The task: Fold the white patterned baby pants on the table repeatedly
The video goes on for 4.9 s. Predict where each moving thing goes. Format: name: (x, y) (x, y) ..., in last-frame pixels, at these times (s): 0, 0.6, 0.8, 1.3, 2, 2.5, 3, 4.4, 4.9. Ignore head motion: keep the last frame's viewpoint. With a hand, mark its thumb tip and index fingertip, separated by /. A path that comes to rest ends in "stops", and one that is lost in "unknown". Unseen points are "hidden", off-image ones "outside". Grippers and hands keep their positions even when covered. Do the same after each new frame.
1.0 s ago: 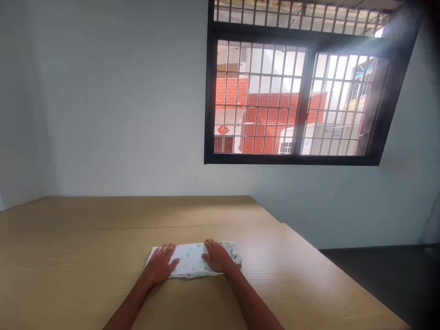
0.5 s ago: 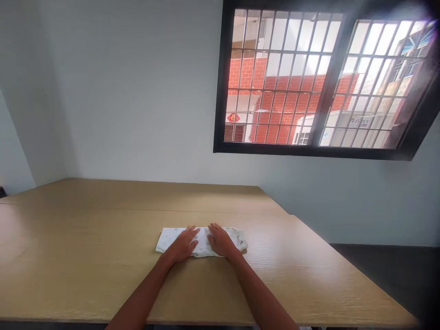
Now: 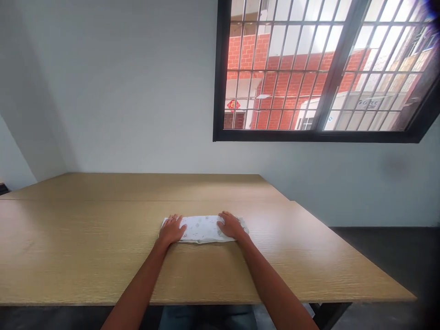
white patterned baby pants: (203, 228) (204, 228) (204, 228) (205, 231) (187, 225) (184, 225) (201, 227) stops
left hand: (186, 223)/(183, 216) (198, 231)/(201, 223) (201, 233)/(204, 225) (198, 232)/(201, 228) (180, 214)/(179, 204) (171, 219)/(175, 208) (191, 224)/(190, 212) (196, 217)/(199, 213) (192, 219)/(190, 213)
right hand: (218, 221)/(218, 217) (222, 222)/(223, 218) (232, 221)/(235, 218) (238, 223)/(237, 217) (196, 240)/(194, 228) (198, 239)/(193, 234) (208, 221)/(209, 223) (203, 217)/(205, 209) (213, 218)/(220, 213)

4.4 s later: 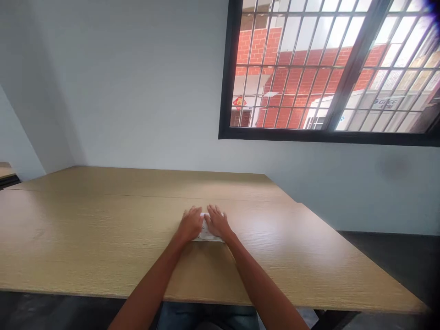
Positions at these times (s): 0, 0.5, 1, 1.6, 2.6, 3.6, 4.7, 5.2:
white patterned baby pants: (206, 228) (208, 227) (211, 226) (208, 226) (203, 215) hidden (200, 219) (200, 219)
left hand: (201, 215)/(203, 211) (196, 217)/(194, 211) (203, 217)/(206, 217) (212, 229)/(206, 227) (198, 211)/(199, 210) (202, 216)/(205, 208) (159, 205)/(159, 202) unknown
right hand: (208, 215)/(209, 207) (218, 217)/(225, 212) (222, 217)/(225, 218) (222, 219)/(225, 221) (218, 214)/(222, 216) (204, 216)/(202, 207) (216, 212)/(219, 204) (203, 210)/(204, 207)

